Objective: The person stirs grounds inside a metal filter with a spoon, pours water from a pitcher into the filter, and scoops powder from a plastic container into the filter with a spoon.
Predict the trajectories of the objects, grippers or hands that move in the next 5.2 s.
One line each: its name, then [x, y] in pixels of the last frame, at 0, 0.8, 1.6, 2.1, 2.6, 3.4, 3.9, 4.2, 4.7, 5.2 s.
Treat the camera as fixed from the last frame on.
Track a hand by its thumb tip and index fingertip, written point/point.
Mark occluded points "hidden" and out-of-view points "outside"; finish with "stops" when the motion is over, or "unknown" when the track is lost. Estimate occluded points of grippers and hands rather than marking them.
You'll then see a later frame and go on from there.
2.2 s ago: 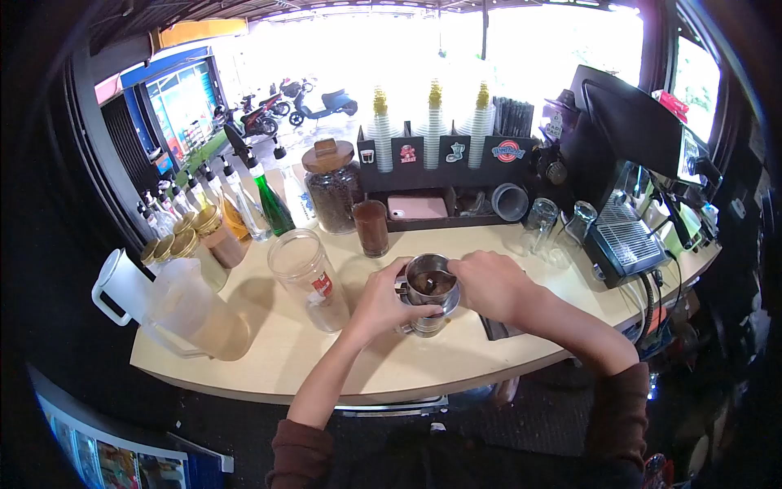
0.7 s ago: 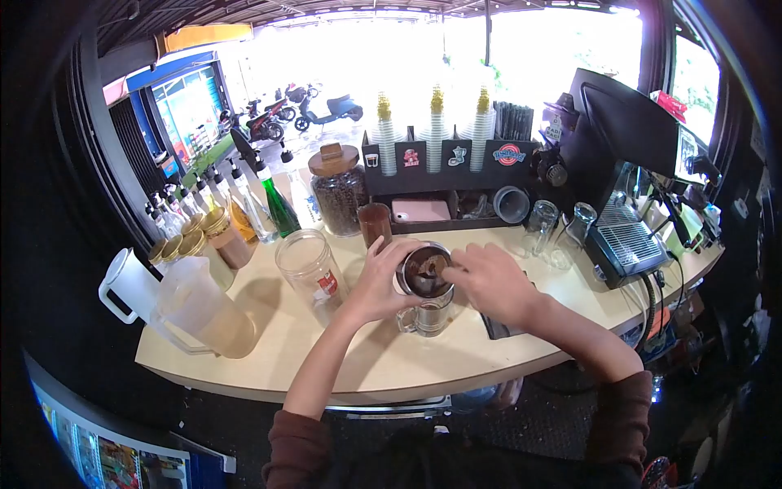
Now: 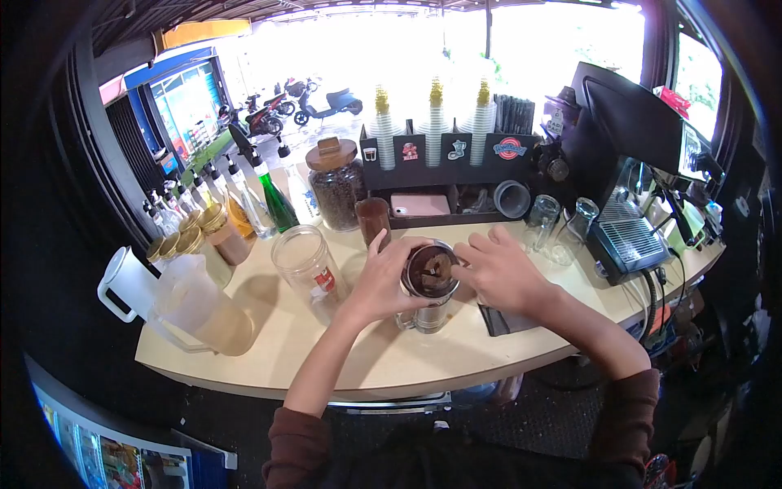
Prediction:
right hand: [472, 282]/[462, 274] [466, 278]/[459, 267] [467, 282]/[461, 270] [460, 285]/[459, 272] [463, 285]/[456, 274] [463, 265]/[459, 255] [456, 275]/[448, 266] [463, 275]/[455, 268] [461, 284]/[456, 273] [454, 281]/[451, 271]

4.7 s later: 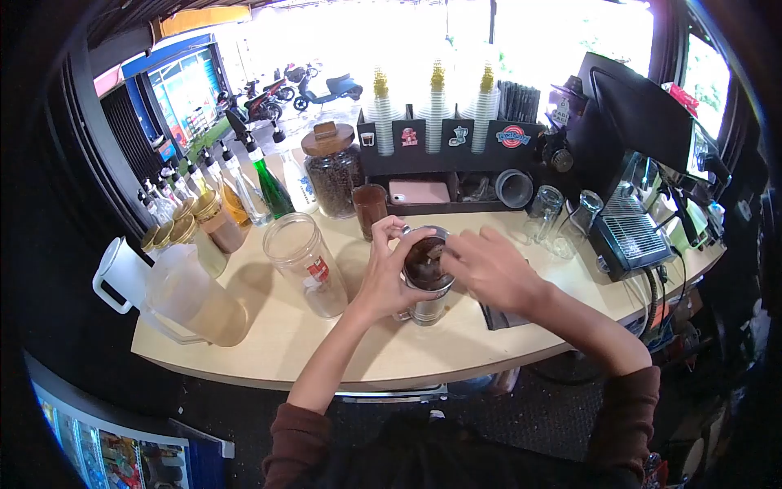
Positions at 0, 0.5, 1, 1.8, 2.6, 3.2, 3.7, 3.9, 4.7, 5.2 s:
metal spoon: [439, 256] [434, 259] [444, 255] [439, 252] [445, 258] [448, 256] [438, 254] [439, 254] [445, 257] [458, 264]
left hand: [435, 294]/[430, 231] [440, 290]/[428, 231] [436, 290]/[430, 229] [439, 290]/[427, 228] [434, 296]/[415, 236] [431, 297]/[423, 233] [428, 298]/[427, 234] [428, 297]/[425, 234] [431, 295]/[422, 233] [447, 295]/[418, 242]
right hand: [460, 277]/[455, 266] [453, 275]/[449, 263] [472, 275]/[463, 262] [455, 282]/[451, 268] [470, 285]/[461, 272] [470, 284]/[461, 271] [458, 281]/[450, 266] [453, 280]/[449, 272] [464, 283]/[456, 273] [467, 265]/[468, 252]

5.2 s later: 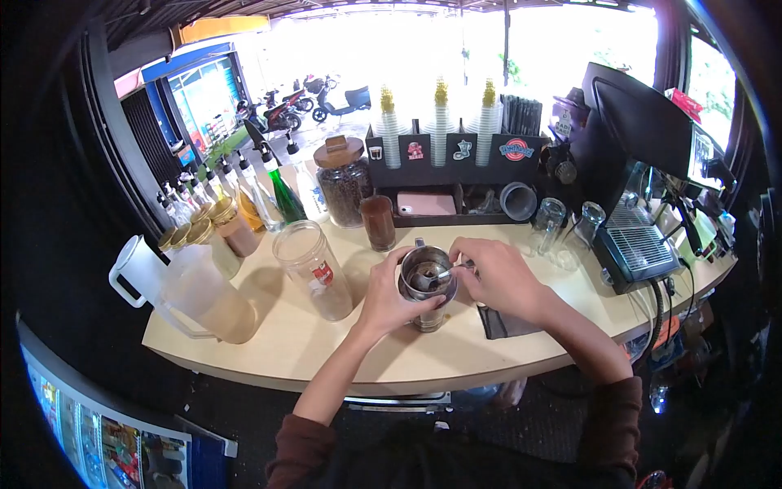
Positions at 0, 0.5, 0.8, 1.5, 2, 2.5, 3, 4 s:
metal spoon: [450, 270] [450, 268] [435, 256] [392, 262] [387, 259] [391, 259] [389, 256] [364, 251]
small steel pitcher: hidden [507, 293] [507, 293] [503, 276] [462, 228] [424, 224] [411, 223] [401, 219]
left hand: [441, 301]/[415, 250] [446, 284]/[440, 265] [435, 265]/[430, 263] [390, 262]/[391, 259] [377, 257]/[385, 262] [381, 255]/[387, 256] [380, 253]/[386, 255] [353, 248]/[360, 247]
right hand: [458, 272]/[460, 260] [453, 262]/[456, 261] [504, 258]/[504, 256] [523, 261]/[526, 271] [507, 212]/[518, 217] [480, 211]/[496, 211] [471, 218]/[492, 216] [465, 210]/[483, 210]

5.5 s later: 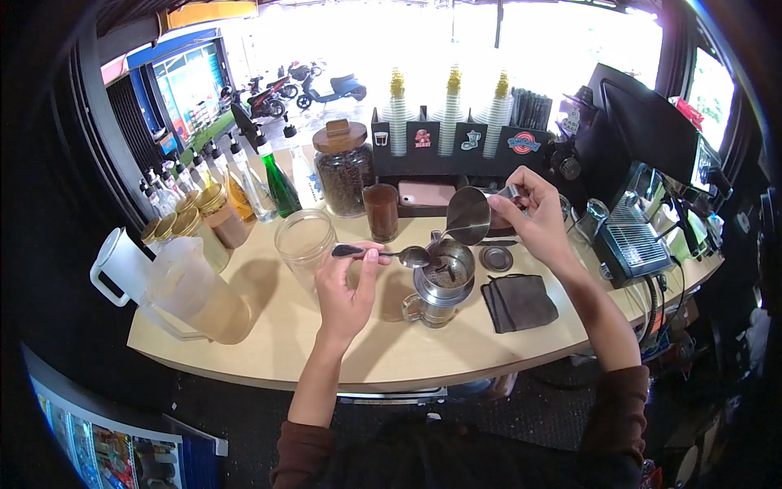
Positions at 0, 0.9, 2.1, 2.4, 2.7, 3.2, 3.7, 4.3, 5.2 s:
metal spoon: [384, 254] [394, 253] [414, 250] [424, 253] [459, 255] [509, 258] [482, 274] [494, 273] [498, 280]
small steel pitcher: [474, 216] [495, 223] [507, 268] [505, 278] [518, 277] stops
left hand: [372, 250]/[376, 248] [379, 250]/[383, 246] [402, 250]/[407, 252] [409, 250]/[411, 248] [446, 255]/[446, 252] [456, 294]/[419, 244] [461, 291]/[432, 250] [462, 289]/[429, 237] [461, 289]/[435, 232]
right hand: [488, 199]/[508, 201] [514, 206]/[533, 208] [529, 251]/[537, 257] [526, 267]/[534, 274] [518, 263]/[522, 242] [495, 266]/[500, 255] [478, 291]/[469, 273] [474, 292]/[478, 276] [471, 310]/[470, 295]

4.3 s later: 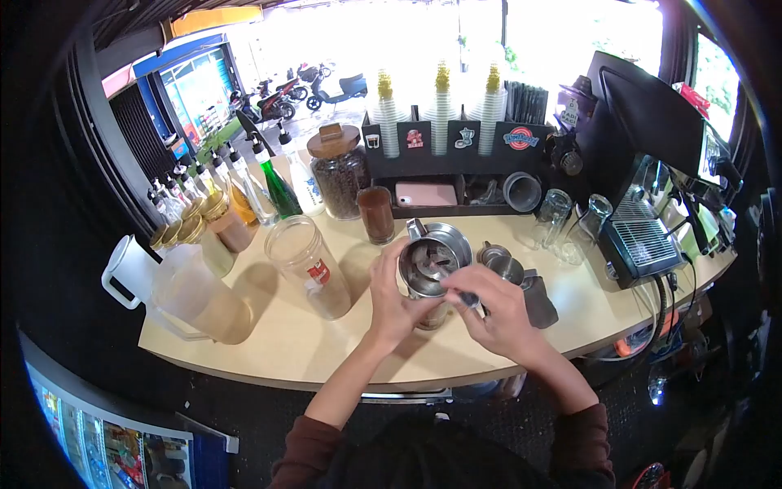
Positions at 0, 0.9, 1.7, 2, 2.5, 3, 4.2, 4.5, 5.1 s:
metal coffee drip filter: [433, 262] [435, 261] [425, 259] [429, 258] [421, 249] [421, 247] [426, 257] [429, 253] [434, 262]
metal spoon: [450, 282] [452, 288] [458, 261] [461, 267] [527, 260] [469, 313] [466, 324] stops
small steel pitcher: [508, 271] [508, 271] [508, 271] [508, 271] [508, 271] [508, 271] [508, 274] [506, 250] [486, 236]
left hand: [447, 293]/[410, 241] [445, 293]/[414, 236] [428, 294]/[417, 231] [433, 296]/[424, 227] [432, 280]/[410, 225] [443, 272]/[412, 228] [434, 291]/[416, 228] [430, 286]/[423, 225] [433, 296]/[429, 233]
right hand: [449, 298]/[452, 282] [447, 317]/[443, 301] [475, 258]/[464, 256] [475, 264]/[464, 265] [550, 266]/[540, 267] [489, 336]/[476, 327] [533, 260]/[534, 266] [530, 236]/[540, 238] [504, 221]/[520, 220]

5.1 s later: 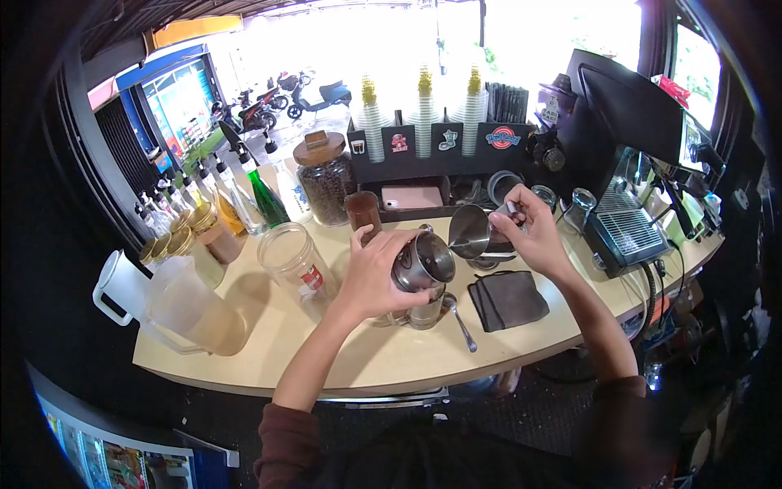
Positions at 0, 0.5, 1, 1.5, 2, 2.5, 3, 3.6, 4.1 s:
metal coffee drip filter: [425, 262] [421, 260] [420, 260] [422, 261] [421, 268] [417, 262] [426, 259] [426, 271] [429, 278]
small steel pitcher: [475, 232] [468, 232] [466, 231] [458, 227] [439, 222] [468, 220] [509, 268] [512, 279] [511, 279]
left hand: [426, 295]/[419, 233] [424, 294]/[415, 234] [425, 293]/[415, 233] [427, 295]/[412, 235] [430, 296]/[406, 240] [428, 294]/[402, 238] [424, 290]/[408, 230] [433, 291]/[398, 247] [440, 296]/[402, 252]
right hand: [492, 217]/[507, 215] [483, 219]/[500, 214] [479, 219]/[496, 214] [473, 212]/[493, 209] [455, 206]/[475, 201] [490, 200]/[503, 204] [529, 251]/[537, 255] [535, 268]/[535, 279] [534, 269]/[532, 276]

